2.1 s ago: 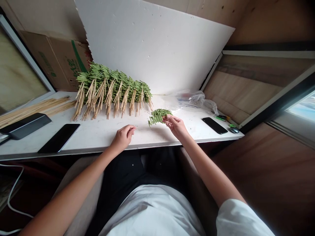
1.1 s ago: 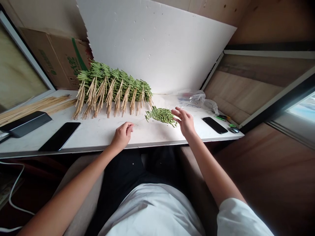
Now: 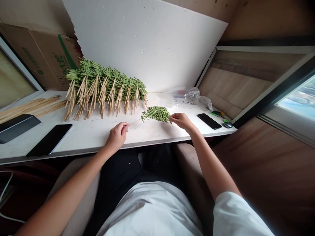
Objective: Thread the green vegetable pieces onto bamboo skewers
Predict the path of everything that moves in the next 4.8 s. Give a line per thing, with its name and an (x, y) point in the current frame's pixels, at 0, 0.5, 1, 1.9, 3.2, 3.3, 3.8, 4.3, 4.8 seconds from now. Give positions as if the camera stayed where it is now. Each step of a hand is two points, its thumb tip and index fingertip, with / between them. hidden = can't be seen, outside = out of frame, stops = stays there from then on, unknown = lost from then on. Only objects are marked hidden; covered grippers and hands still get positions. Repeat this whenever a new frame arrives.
green vegetable piece: hidden (172, 119) (172, 118) (167, 117) (159, 116) stops
right hand: (169, 119)/(169, 121) (171, 118)/(172, 121) (173, 117)/(172, 118) (168, 118)/(167, 119) (163, 113)/(161, 115) (162, 112)/(161, 115) (162, 115)/(162, 117) (162, 113)/(161, 116) (161, 116)/(161, 118)

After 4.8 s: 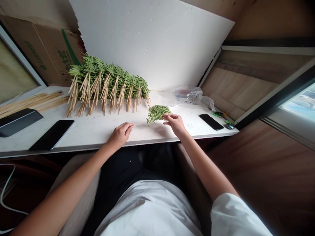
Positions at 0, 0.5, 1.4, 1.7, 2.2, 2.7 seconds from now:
bamboo skewer with many green pieces: (150, 119) (150, 119) (121, 87) (124, 77) (134, 79) (133, 79)
left hand: (132, 127)/(134, 127) (132, 127)/(134, 128) (119, 104)/(122, 103) (122, 91)/(122, 91) (135, 87)/(134, 87) (141, 88)/(138, 90)
right hand: (163, 114)/(163, 116) (162, 116)/(162, 119) (175, 116)/(172, 116) (174, 118)/(171, 117) (174, 121)/(171, 120) (173, 121)/(170, 121)

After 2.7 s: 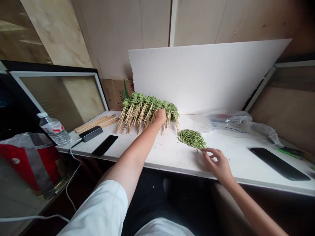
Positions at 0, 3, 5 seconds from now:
right hand: (204, 152)/(201, 151) (212, 139)/(212, 138) unknown

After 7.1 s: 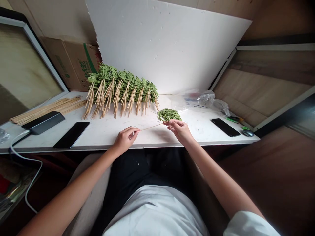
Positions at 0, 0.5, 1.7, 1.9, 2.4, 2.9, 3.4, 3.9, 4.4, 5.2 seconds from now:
thin bamboo skewer: (151, 127) (150, 127) (151, 130) (149, 124) (146, 120) (146, 120) (146, 121) (149, 123) (151, 125) (151, 126)
green vegetable piece: (166, 123) (167, 121) (155, 127) (153, 122) (149, 118) (149, 119) (149, 118) (152, 122) (153, 123) (154, 124)
green vegetable piece: hidden hidden hidden hidden hidden hidden (166, 106) (170, 117) (167, 119) (167, 119)
right hand: (170, 121)/(169, 121) (170, 119)/(169, 121) (155, 128)/(155, 128) (162, 122)/(160, 121) (172, 110)/(167, 110) (164, 109)/(162, 110) (166, 106)/(165, 108) (172, 115)/(172, 113) (171, 115)/(170, 115) (170, 117)/(170, 117)

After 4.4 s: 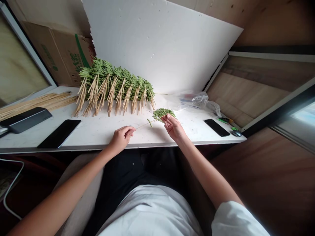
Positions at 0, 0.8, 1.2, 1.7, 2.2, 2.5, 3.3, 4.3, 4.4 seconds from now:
thin bamboo skewer: (147, 124) (147, 125) (147, 125) (147, 126) (147, 125) (146, 125) (146, 126) (143, 119) (142, 118)
green vegetable piece: (150, 123) (150, 123) (150, 124) (150, 125) (149, 124) (149, 124) (149, 125) (144, 117) (144, 116)
green vegetable piece: (163, 118) (164, 119) (163, 120) (162, 120) (162, 119) (161, 119) (160, 120) (146, 116) (145, 115)
right hand: (167, 115)/(166, 115) (167, 116)/(167, 116) (166, 117)/(166, 118) (165, 118)/(165, 119) (165, 117)/(164, 118) (164, 117)/(163, 119) (163, 118)/(162, 120) (162, 114)/(161, 113) (162, 111)/(162, 110)

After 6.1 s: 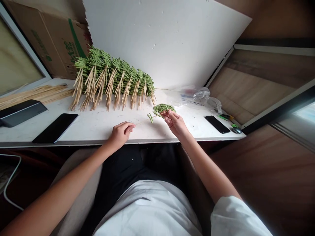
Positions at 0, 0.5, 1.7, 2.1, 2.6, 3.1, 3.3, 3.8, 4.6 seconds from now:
thin bamboo skewer: (147, 120) (147, 119) (146, 121) (146, 121) (146, 122) (145, 117) (142, 113) (143, 114) (144, 116)
green vegetable piece: (150, 119) (150, 119) (149, 120) (149, 121) (149, 121) (146, 115) (144, 112) (145, 113) (147, 114)
green vegetable piece: (151, 117) (151, 117) (151, 120) (150, 119) (150, 120) (148, 114) (146, 111) (146, 112) (148, 113)
green vegetable piece: (162, 114) (163, 114) (160, 116) (159, 116) (153, 120) (149, 113) (147, 110) (147, 110) (149, 111)
right hand: (169, 110)/(166, 112) (168, 110)/(166, 111) (165, 113)/(162, 115) (165, 113)/(161, 114) (157, 118)/(154, 120) (160, 113)/(156, 114) (168, 101)/(165, 100) (157, 107)/(157, 103) (160, 100)/(160, 99)

